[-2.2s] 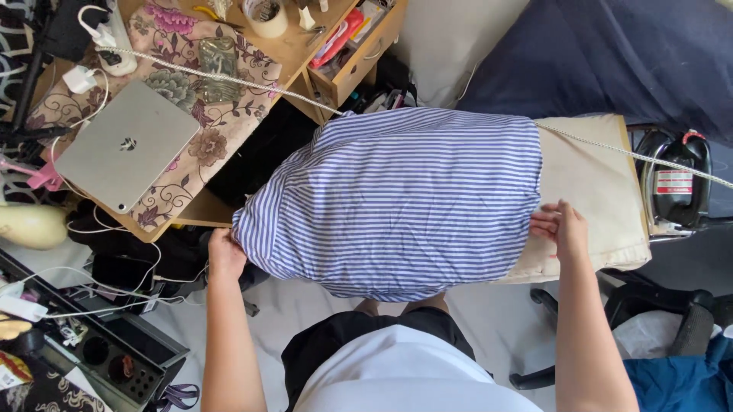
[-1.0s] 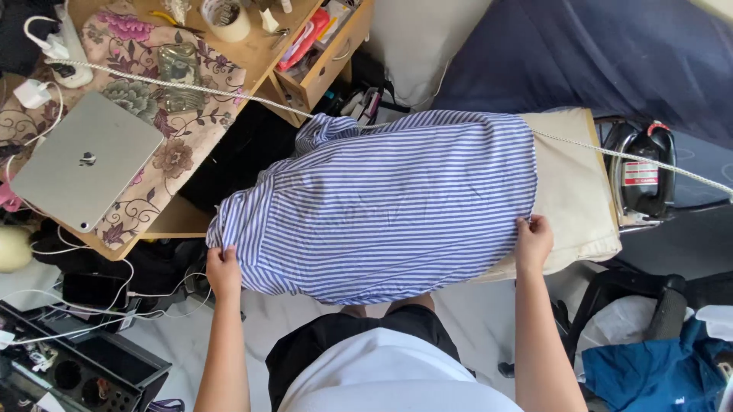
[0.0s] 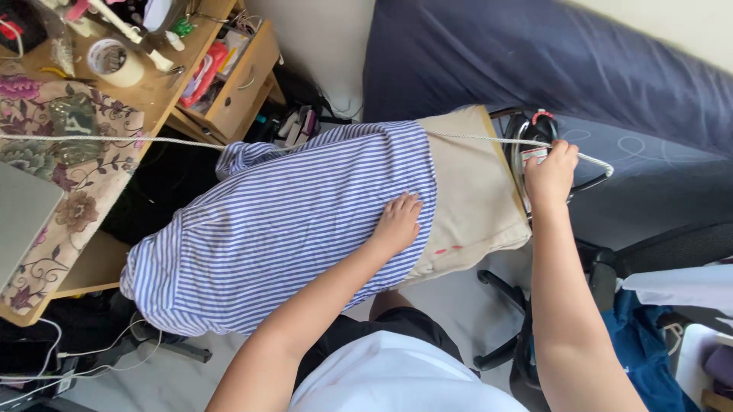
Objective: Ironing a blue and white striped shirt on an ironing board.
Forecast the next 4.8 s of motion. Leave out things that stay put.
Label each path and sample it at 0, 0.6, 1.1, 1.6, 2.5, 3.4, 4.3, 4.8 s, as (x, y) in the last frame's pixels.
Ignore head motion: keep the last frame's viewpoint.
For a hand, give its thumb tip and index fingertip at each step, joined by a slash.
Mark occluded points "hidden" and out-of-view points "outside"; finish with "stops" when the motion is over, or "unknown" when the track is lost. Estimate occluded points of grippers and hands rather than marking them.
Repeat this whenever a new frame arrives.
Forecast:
black and chrome iron: (535, 158) (544, 161) (570, 202) (424, 195) (335, 239) (276, 232) (196, 295) (164, 277)
left hand: (418, 225)/(422, 204) (434, 177)/(434, 156) (432, 160)/(433, 153) (278, 220)/(275, 216) (174, 251)/(129, 260) (144, 256)/(137, 260) (154, 256)/(149, 258) (152, 258)/(156, 258)
right hand: (537, 156)/(555, 141) (544, 142)/(550, 110) (554, 190)/(560, 192) (401, 198)/(412, 181) (312, 226)/(333, 224) (256, 228)/(282, 212) (179, 318)/(195, 289) (141, 291)/(164, 269)

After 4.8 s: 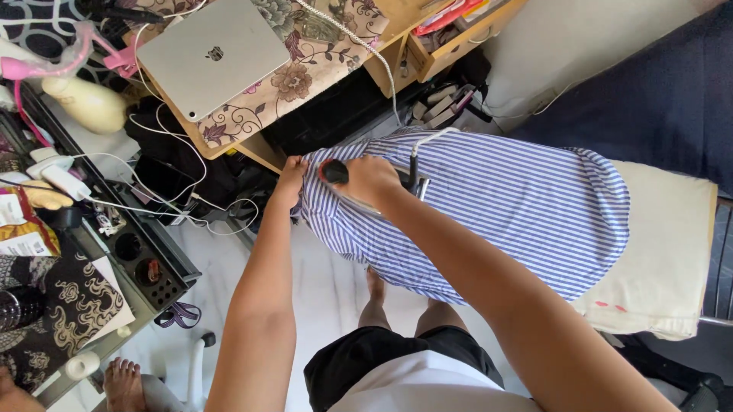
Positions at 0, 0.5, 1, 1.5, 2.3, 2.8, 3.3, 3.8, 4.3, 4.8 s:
black and chrome iron: (369, 189) (379, 180) (407, 221) (387, 214) (399, 163) (414, 214) (398, 230) (425, 227) (413, 164) (501, 200)
left hand: (305, 158)/(305, 159) (294, 159)/(295, 161) (294, 159)/(291, 162) (295, 163)/(294, 162) (332, 182)/(336, 159) (331, 188)/(340, 165) (309, 172)/(326, 161) (330, 175)/(323, 156) (383, 209)/(367, 183) (385, 205)/(372, 179)
right hand: (333, 188)/(354, 179) (344, 170)/(371, 164) (374, 221)/(401, 209) (352, 217)/(371, 201) (367, 152)/(396, 143) (378, 207)/(405, 195) (365, 225)/(390, 214) (392, 219)/(416, 208) (381, 149)/(410, 140) (483, 180)/(507, 181)

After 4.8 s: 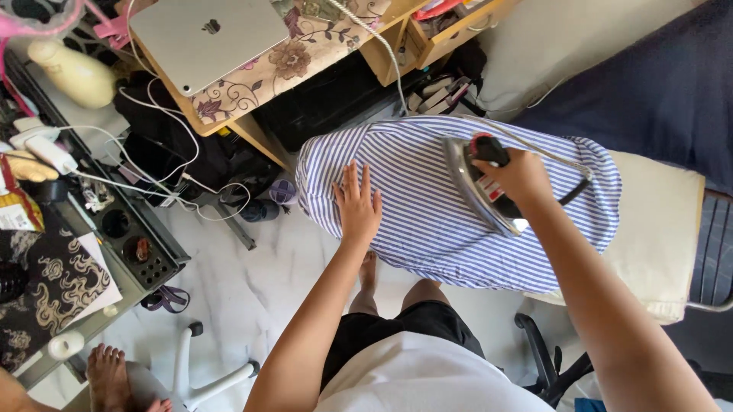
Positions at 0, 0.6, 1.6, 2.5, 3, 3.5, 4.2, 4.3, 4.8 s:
blue and white striped shirt: (456, 200) (471, 214) (464, 212) (467, 211) (467, 211) (461, 210) (461, 211) (459, 210) (454, 204)
black and chrome iron: (493, 185) (433, 239) (467, 163) (476, 253) (471, 163) (489, 174) (441, 175) (438, 204) (520, 221)
left hand: (378, 190)/(365, 164) (342, 162)/(313, 150) (330, 159)/(306, 150) (401, 182)/(403, 161) (389, 173)/(394, 163) (347, 164)/(307, 147) (341, 164)/(306, 148) stops
right hand: (475, 165)/(498, 167) (398, 241)/(422, 236) (448, 136)/(468, 139) (451, 246)/(468, 241) (452, 142)/(475, 140) (471, 151)/(492, 154) (410, 168)/(432, 161) (400, 205)/(422, 198) (504, 200)/(522, 205)

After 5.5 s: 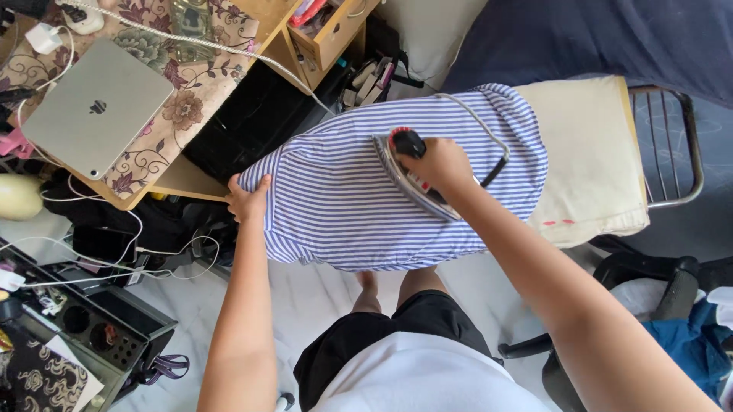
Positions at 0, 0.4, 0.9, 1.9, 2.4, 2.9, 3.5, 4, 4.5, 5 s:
blue and white striped shirt: (389, 183) (395, 186) (392, 184) (394, 183) (394, 183) (394, 183) (395, 210) (400, 212) (411, 201) (400, 190)
black and chrome iron: (421, 175) (393, 164) (393, 255) (480, 239) (500, 162) (530, 189) (515, 241) (521, 195) (512, 197) (513, 151)
left hand: (272, 177)/(238, 176) (272, 178)/(236, 177) (270, 178)/(236, 174) (392, 203)/(389, 173) (391, 201)/(390, 174) (398, 202)/(391, 168) (501, 134)/(507, 126) (507, 116)/(509, 114) (512, 103)/(518, 104) (453, 175)/(452, 143)
right hand: (399, 159)/(421, 161) (367, 151)/(392, 144) (364, 270)/(386, 257) (477, 215)/(498, 225) (499, 131)/(519, 142) (532, 162)/(547, 169) (516, 221)/(532, 230) (522, 169)/(544, 170) (507, 174)/(528, 174) (514, 125)/(533, 123)

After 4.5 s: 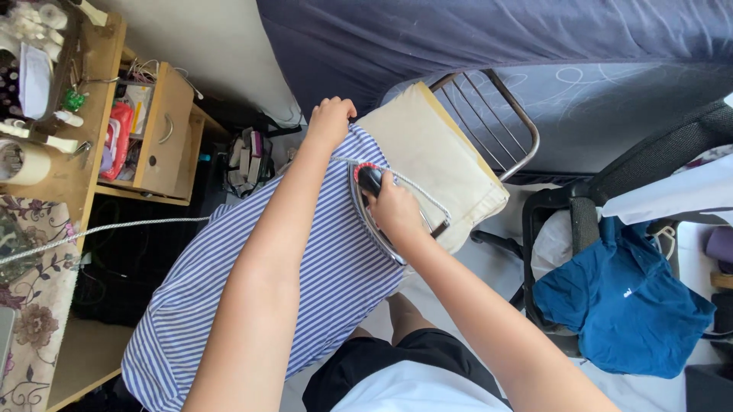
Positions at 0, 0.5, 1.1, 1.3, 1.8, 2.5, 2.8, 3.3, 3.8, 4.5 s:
blue and white striped shirt: (298, 265) (278, 266) (278, 266) (278, 266) (278, 266) (278, 266) (278, 266) (280, 265) (275, 275) (272, 273)
black and chrome iron: (384, 211) (364, 166) (394, 214) (375, 164) (352, 294) (352, 281) (317, 244) (318, 324) (293, 277) (281, 361)
left hand: (346, 117)/(352, 115) (330, 212)/(311, 186) (324, 214)/(312, 187) (288, 236)/(276, 211) (207, 270)/(215, 253) (201, 269)/(213, 257) (190, 270)/(207, 258) (199, 276)/(200, 271) (150, 316)/(148, 311) (168, 324)/(156, 316)
right hand: (367, 193)/(386, 181) (349, 145)/(365, 133) (380, 192)/(398, 185) (358, 140)/(379, 131) (330, 295)/(347, 278) (333, 276)/(354, 260) (295, 237)/(309, 216) (298, 343)/(308, 313) (262, 278)/(279, 256) (271, 393)/(268, 363)

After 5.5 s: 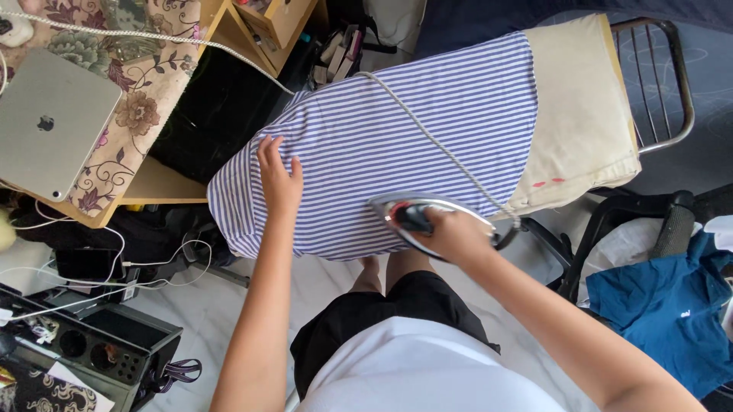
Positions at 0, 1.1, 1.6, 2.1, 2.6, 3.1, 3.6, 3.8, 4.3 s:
blue and white striped shirt: (378, 158) (378, 158) (378, 158) (378, 158) (378, 158) (378, 158) (378, 158) (378, 158) (360, 177)
black and chrome iron: (433, 227) (435, 181) (339, 148) (456, 122) (473, 215) (542, 119) (658, 103) (640, 102) (660, 110)
left hand: (296, 156)/(287, 139) (334, 179)/(324, 159) (275, 189)/(263, 167) (302, 183)/(290, 163) (372, 165)/(368, 138) (370, 165)/(366, 141) (350, 170)/(347, 152) (321, 191)/(315, 174) (233, 223)/(206, 231)
right hand: (410, 235)/(427, 223) (422, 158)/(437, 166) (312, 125)/(328, 126) (445, 88)/(463, 94) (464, 189)/(480, 193) (535, 87)/(555, 93) (645, 75)/(673, 70) (633, 76)/(655, 71) (579, 127)/(581, 132)

